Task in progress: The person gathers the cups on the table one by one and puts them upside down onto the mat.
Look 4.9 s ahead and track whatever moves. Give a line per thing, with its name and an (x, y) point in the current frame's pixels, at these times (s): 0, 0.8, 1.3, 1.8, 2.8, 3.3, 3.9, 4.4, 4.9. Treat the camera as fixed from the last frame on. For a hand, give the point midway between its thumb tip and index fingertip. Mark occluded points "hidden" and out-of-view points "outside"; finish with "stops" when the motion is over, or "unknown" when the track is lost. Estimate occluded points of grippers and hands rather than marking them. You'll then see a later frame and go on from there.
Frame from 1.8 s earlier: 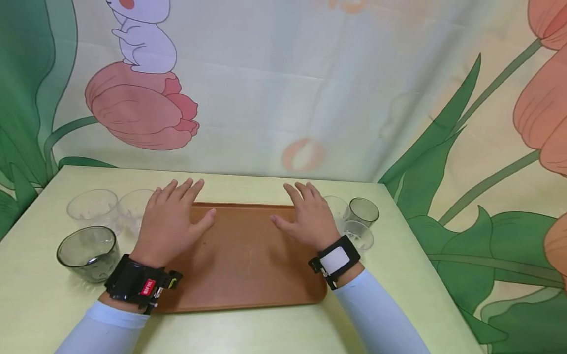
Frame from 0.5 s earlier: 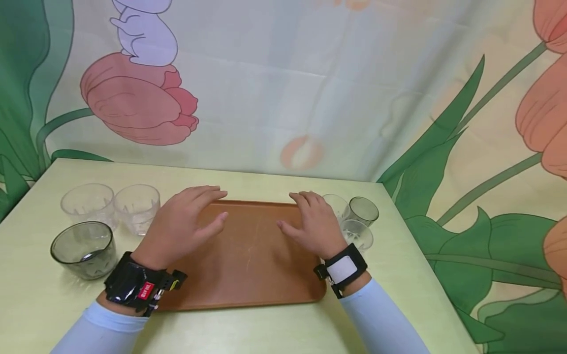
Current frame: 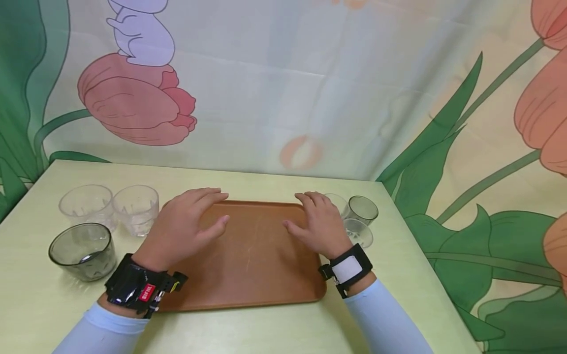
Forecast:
left hand: (228, 204) (232, 206) (235, 208) (237, 210) (240, 212) stops
right hand: (284, 205) (294, 206) (301, 208) (308, 209) (321, 216) (325, 218) (326, 220) (328, 222) (329, 224)

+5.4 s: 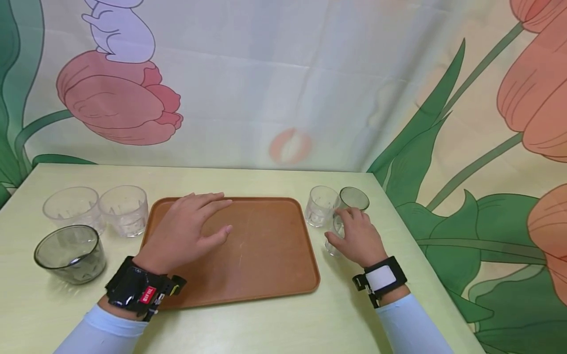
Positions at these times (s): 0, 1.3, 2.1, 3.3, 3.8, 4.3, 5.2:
clear faceted cup: (337, 233) (333, 232) (324, 226) (306, 220) (294, 217) (283, 214) (264, 214)
right hand: (321, 218) (317, 214) (309, 209) (294, 202) (285, 199) (275, 196) (259, 196)

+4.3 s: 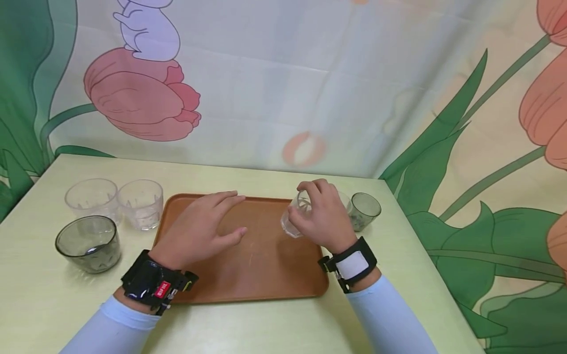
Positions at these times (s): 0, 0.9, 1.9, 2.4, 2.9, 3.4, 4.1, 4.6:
clear faceted cup: (297, 215) (278, 215) (263, 214) (257, 213) (255, 211) (252, 209) stops
right hand: (289, 197) (274, 196) (260, 194) (257, 193) stops

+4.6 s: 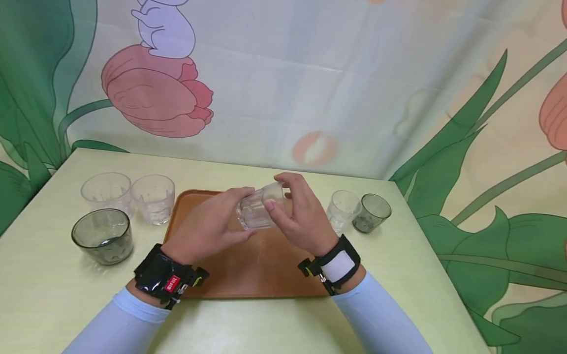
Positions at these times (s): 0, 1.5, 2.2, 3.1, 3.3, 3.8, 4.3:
right hand: (266, 188) (264, 210) (267, 204) (265, 205) (264, 205) (259, 206) (258, 207)

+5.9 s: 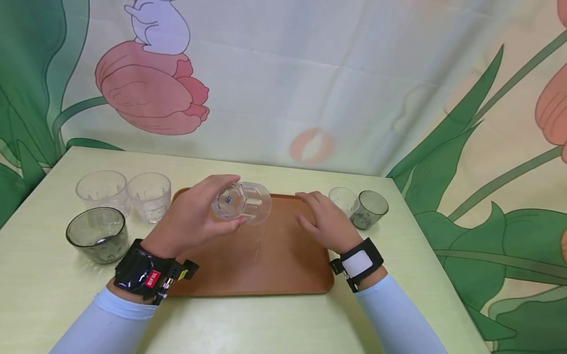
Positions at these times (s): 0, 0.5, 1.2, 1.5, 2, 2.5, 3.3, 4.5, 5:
clear faceted cup: (242, 203) (242, 204) (240, 204) (237, 201) (234, 202) (226, 197) (210, 187) (196, 195) (195, 195)
left hand: (240, 198) (240, 198) (240, 198) (237, 196) (236, 195) (230, 192) (215, 179) (206, 184) (204, 183)
right hand: (289, 202) (297, 211) (307, 227) stops

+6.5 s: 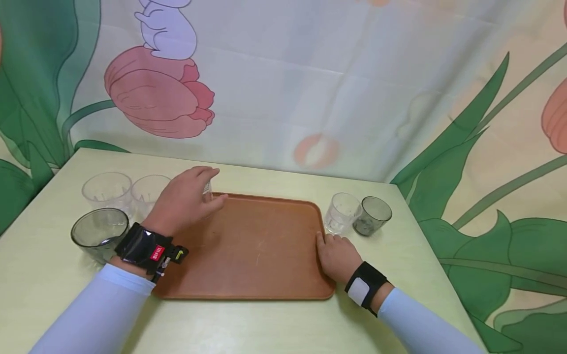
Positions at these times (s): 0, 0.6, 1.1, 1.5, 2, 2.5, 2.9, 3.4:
left hand: (223, 182) (239, 188) (243, 193) (242, 192) (241, 191) (244, 193) stops
right hand: (310, 234) (310, 233) (310, 232) (309, 232) (307, 212) (286, 198) (281, 195) (276, 198)

